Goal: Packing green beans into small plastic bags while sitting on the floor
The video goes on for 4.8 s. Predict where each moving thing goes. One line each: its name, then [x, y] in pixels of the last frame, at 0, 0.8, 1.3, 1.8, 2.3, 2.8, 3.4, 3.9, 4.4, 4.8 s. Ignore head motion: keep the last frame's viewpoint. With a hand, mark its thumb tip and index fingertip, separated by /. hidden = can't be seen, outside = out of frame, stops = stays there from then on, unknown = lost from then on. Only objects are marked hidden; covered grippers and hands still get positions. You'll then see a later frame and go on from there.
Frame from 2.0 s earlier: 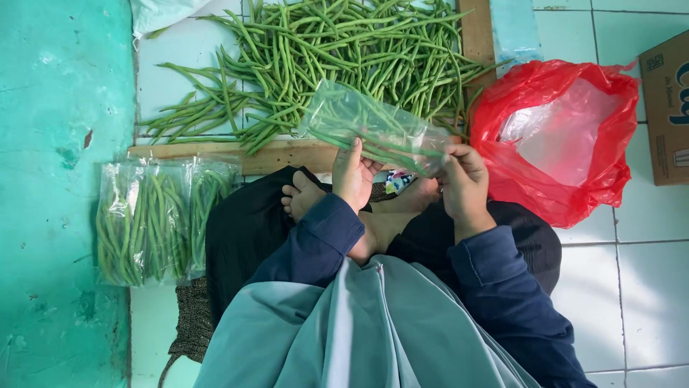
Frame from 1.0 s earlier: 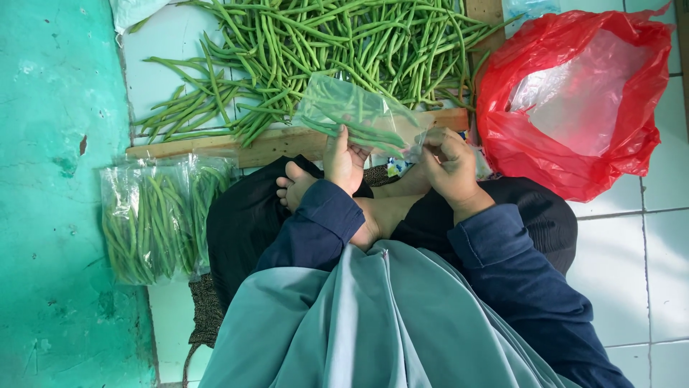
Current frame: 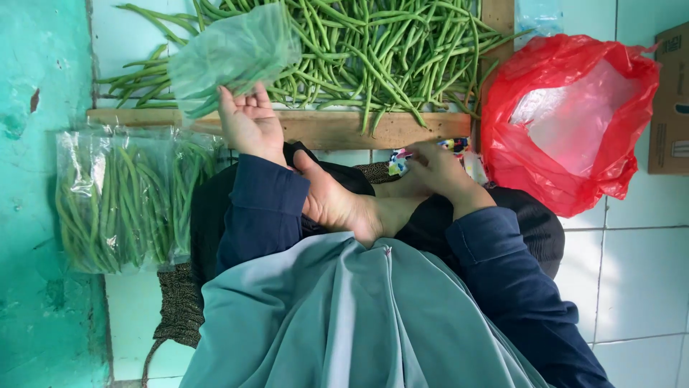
clear plastic bag of green beans: [234, 59] [229, 46] [259, 42] [279, 56] [334, 115] [366, 159] [343, 95] [308, 62] [318, 65] [316, 69]
green bean: hidden hidden [411, 62] [446, 76] [375, 137] hidden hidden hidden hidden hidden
green bean: hidden hidden hidden hidden hidden hidden hidden hidden [416, 92] [474, 83]
left hand: [215, 82]/[229, 86] [213, 75]/[230, 74] [254, 66]/[256, 77] [271, 78]/[268, 83] [333, 142]/[327, 136] [360, 159]/[359, 152] [325, 105]/[325, 99] [292, 75]/[292, 73] [301, 80]/[304, 76] [300, 84]/[297, 91]
right hand: [410, 161]/[407, 148] [400, 109]/[406, 99] [448, 80]/[450, 69] [524, 110]/[529, 98] [441, 173]/[448, 165] [421, 190]/[458, 173] [457, 119]/[460, 116] [414, 124]/[423, 117] [430, 106]/[432, 101] [549, 90]/[550, 86]

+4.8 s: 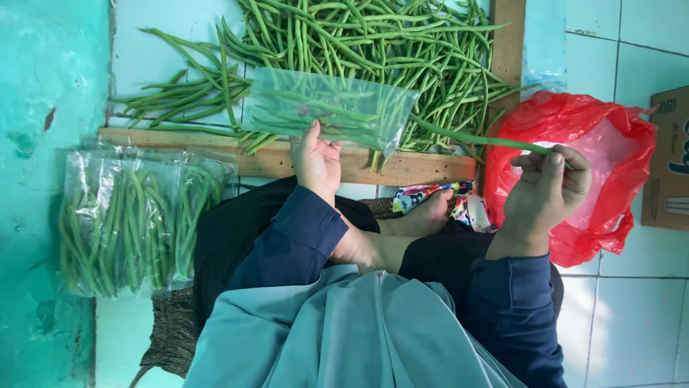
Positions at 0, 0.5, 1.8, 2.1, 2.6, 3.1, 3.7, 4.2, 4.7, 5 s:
clear plastic bag of green beans: [332, 110] [330, 105] [371, 130] [360, 133] [317, 111] [318, 110] [333, 154] [339, 175] [350, 204] [360, 207]
green bean: hidden hidden hidden hidden hidden hidden [462, 169] [561, 275] [576, 343] [534, 338]
left hand: [315, 122]/[311, 129] [315, 118]/[312, 125] [368, 132]/[357, 121] [354, 134]/[346, 128] [309, 119]/[295, 115] [308, 115]/[292, 112] [330, 158]/[322, 150] [328, 180]/[326, 171] [330, 205]/[329, 205] [344, 206]/[347, 201]
right hand: [556, 156]/[558, 152] [564, 148]/[564, 147] [424, 152]/[431, 141] [416, 151]/[420, 148] [389, 162]/[385, 155] [376, 178]/[373, 175] [495, 185]/[503, 185] [646, 348]/[658, 349] outside outside

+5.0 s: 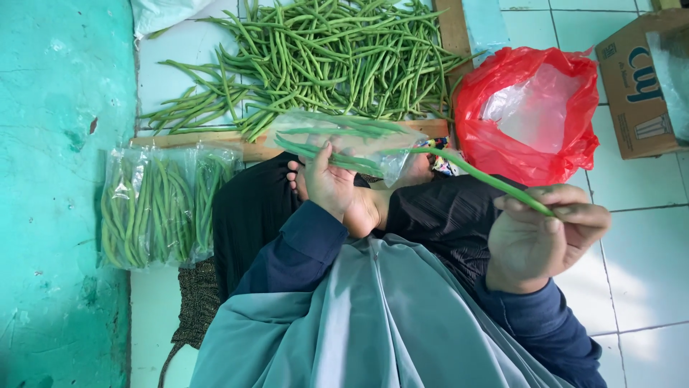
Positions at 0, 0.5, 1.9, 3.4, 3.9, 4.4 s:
clear plastic bag of green beans: [342, 144] [336, 138] [360, 159] [384, 154] [355, 116] [309, 98]
green bean: [479, 175] [402, 164] hidden hidden hidden hidden
left hand: [329, 145]/[331, 141] [317, 140]/[315, 138] [348, 154]/[344, 145] [356, 159]/[364, 155] [329, 115]/[340, 111] [288, 118]/[299, 112]
right hand: [554, 217]/[563, 217] [450, 188]/[459, 184] [401, 186]/[403, 182] [434, 157]/[434, 147] [444, 119]/[445, 112] [385, 121]/[385, 116]

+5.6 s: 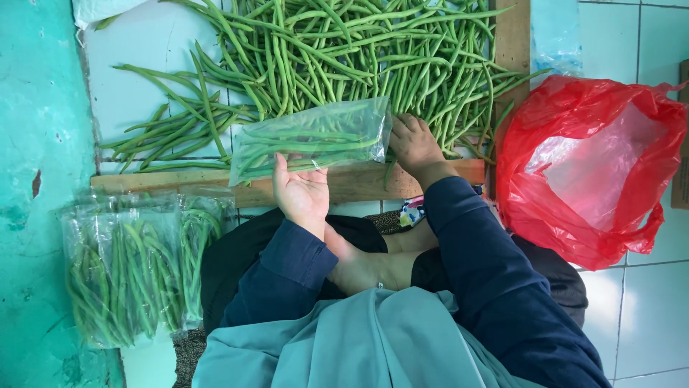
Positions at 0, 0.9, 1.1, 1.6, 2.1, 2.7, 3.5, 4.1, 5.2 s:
clear plastic bag of green beans: [310, 140] [285, 145] [288, 144] [298, 136] [300, 148] [357, 198] [432, 286] [445, 305] [511, 336]
green bean: hidden hidden hidden hidden [414, 124] [646, 345] [530, 357] hidden hidden
left hand: [279, 160]/[293, 157] [254, 164]/[268, 150] [257, 164]/[272, 151] [274, 164]/[286, 157] [261, 167]/[277, 157] [311, 218]/[339, 211] [398, 279]/[418, 274] [406, 277]/[425, 274] [456, 288]/[465, 260]
right hand: [395, 137]/[390, 134] [494, 155]/[503, 153] [448, 151]/[455, 138] [391, 140]/[386, 141] [420, 142]/[417, 138] outside [583, 385]/outside [516, 345]/[528, 341] [576, 387]/[576, 374]

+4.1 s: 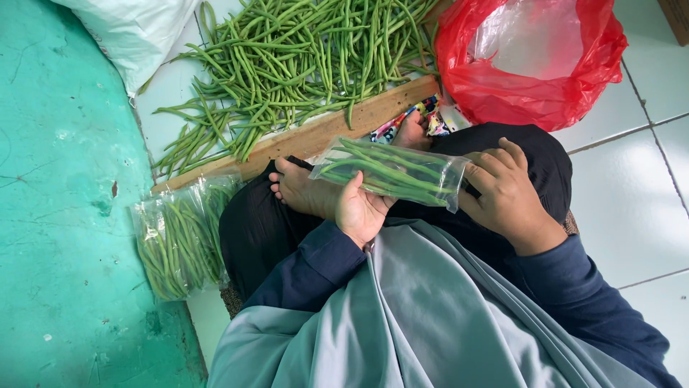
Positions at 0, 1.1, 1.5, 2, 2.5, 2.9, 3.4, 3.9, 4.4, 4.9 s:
clear plastic bag of green beans: [390, 175] [474, 193] [465, 188] [398, 182] [338, 103] [325, 96] [357, 84] [364, 80] [374, 91] [408, 85]
left hand: [359, 169]/[378, 164] [417, 173]/[416, 146] [402, 175]/[391, 139] [389, 197]/[393, 150] [361, 137]/[355, 127] [357, 123]/[350, 110] [365, 116]/[362, 112] [358, 111]/[355, 113] [361, 110]/[362, 111] [360, 118]/[357, 113]
right hand: [456, 181]/[461, 171] [549, 214]/[541, 199] [541, 194]/[527, 190] [405, 192]/[410, 190] [407, 61]/[394, 66] [368, 102]/[370, 86] [371, 109]/[368, 101] [377, 87]/[382, 74] [377, 91]/[387, 78] [446, 40]/[444, 49]

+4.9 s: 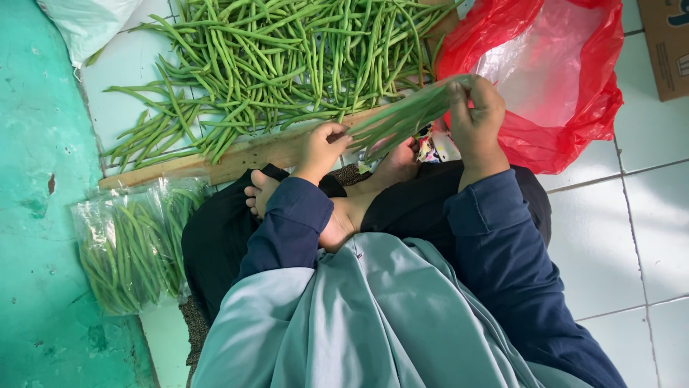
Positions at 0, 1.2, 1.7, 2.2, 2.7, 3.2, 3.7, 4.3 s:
clear plastic bag of green beans: [407, 116] [406, 125] [368, 86] [310, 87] [309, 88] [327, 90] [328, 91] [329, 83]
left hand: [350, 137]/[347, 131] [332, 128]/[333, 123] [356, 121]/[367, 125] [326, 104]/[324, 102] [329, 103]/[318, 98] [339, 104]/[331, 96] [344, 113]/[337, 105] [355, 113]/[347, 99]
right hand: [456, 83]/[453, 92] [483, 82]/[475, 90] [451, 74]/[441, 81] [379, 102]/[373, 97] [374, 113]/[374, 105] [392, 101]/[398, 107] [376, 111]/[386, 113] [362, 141]/[375, 138]

